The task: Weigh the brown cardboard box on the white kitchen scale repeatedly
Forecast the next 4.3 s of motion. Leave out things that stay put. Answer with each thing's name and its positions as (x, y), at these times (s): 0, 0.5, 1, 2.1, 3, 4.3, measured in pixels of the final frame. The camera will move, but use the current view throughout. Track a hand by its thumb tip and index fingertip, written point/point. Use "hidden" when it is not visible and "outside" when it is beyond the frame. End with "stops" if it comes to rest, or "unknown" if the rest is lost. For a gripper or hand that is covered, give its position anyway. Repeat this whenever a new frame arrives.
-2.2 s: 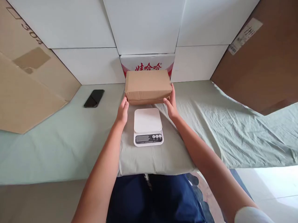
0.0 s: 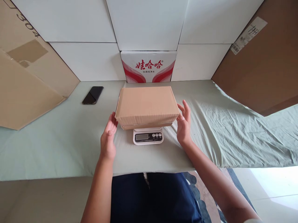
brown cardboard box: (147, 107) (148, 107) (153, 83) (149, 91) (146, 83) (148, 107)
left hand: (110, 130)/(113, 114) (119, 132)/(123, 115) (125, 93)/(132, 88) (123, 96)/(128, 93) (120, 98)/(127, 93) (102, 131)/(110, 113)
right hand: (179, 116)/(182, 101) (173, 122)/(176, 103) (172, 95)/(178, 81) (164, 96)/(168, 86) (161, 103)/(173, 82) (180, 120)/(186, 103)

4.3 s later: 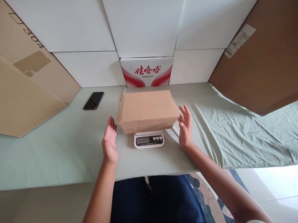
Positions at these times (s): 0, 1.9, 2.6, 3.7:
brown cardboard box: (148, 111) (147, 94) (147, 110) (147, 112)
left hand: (104, 136)/(111, 118) (123, 99)/(130, 97) (115, 142)/(125, 128) (101, 135)/(110, 117)
right hand: (180, 122)/(184, 106) (164, 99)/(165, 88) (171, 129)/(177, 108) (179, 119)/(183, 103)

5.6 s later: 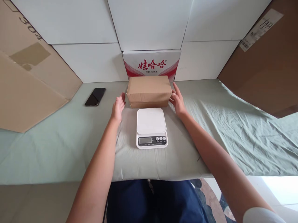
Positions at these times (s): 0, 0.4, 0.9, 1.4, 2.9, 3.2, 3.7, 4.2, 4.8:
brown cardboard box: (149, 92) (149, 85) (153, 106) (151, 108) (151, 99) (151, 88) (151, 93) (151, 92) (151, 86)
left hand: (116, 95)/(124, 91) (117, 97)/(128, 90) (118, 135)/(126, 118) (116, 135)/(124, 118) (105, 129)/(123, 113) (125, 96)/(132, 90) (118, 97)/(124, 91) (124, 99)/(134, 95) (121, 102)/(129, 92)
right hand: (173, 94)/(173, 81) (172, 93)/(173, 75) (177, 125)/(185, 101) (177, 124)/(182, 102) (185, 119)/(188, 92) (172, 93)/(176, 78) (175, 93)/(180, 82) unknown

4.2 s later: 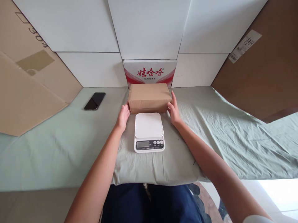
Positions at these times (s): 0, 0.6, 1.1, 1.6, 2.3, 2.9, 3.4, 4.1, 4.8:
brown cardboard box: (149, 98) (149, 92) (151, 111) (149, 113) (152, 107) (148, 97) (148, 97) (153, 103) (151, 114)
left hand: (123, 104)/(133, 100) (121, 107)/(128, 97) (117, 137)/(126, 121) (114, 135)/(123, 119) (114, 127)/(126, 112) (125, 104)/(131, 100) (121, 103)/(128, 99) (115, 133)/(127, 111) (112, 140)/(121, 120)

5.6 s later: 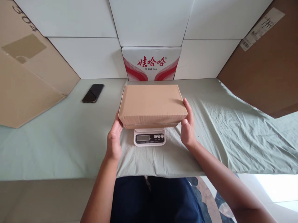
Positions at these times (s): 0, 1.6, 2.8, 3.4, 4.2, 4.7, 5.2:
brown cardboard box: (152, 107) (150, 90) (151, 106) (152, 106) (149, 91) stops
left hand: (111, 133)/(122, 112) (124, 97)/(129, 92) (117, 131)/(122, 113) (116, 130)/(124, 114) (124, 96)/(131, 93) (121, 95)/(128, 92) (124, 97)/(132, 94)
right hand: (183, 120)/(185, 100) (171, 95)/(174, 82) (180, 121)/(185, 100) (182, 118)/(183, 97) (168, 93)/(171, 83) (172, 92)/(174, 82) unknown

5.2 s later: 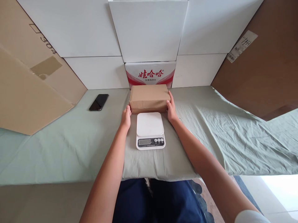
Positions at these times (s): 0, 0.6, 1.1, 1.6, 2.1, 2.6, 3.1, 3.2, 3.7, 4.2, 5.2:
brown cardboard box: (150, 98) (150, 104) (150, 115) (151, 115) (150, 114) (148, 96) (149, 99) (149, 99) (150, 99) (147, 103) (150, 113)
left hand: (128, 105)/(134, 102) (122, 122)/(129, 112) (122, 135)/(128, 122) (122, 134)/(128, 120) (121, 136)/(126, 120) (123, 106)/(130, 100) (127, 106)/(131, 101) (125, 106)/(129, 101) (127, 107)/(133, 102) (121, 125)/(125, 110) (119, 140)/(122, 120)

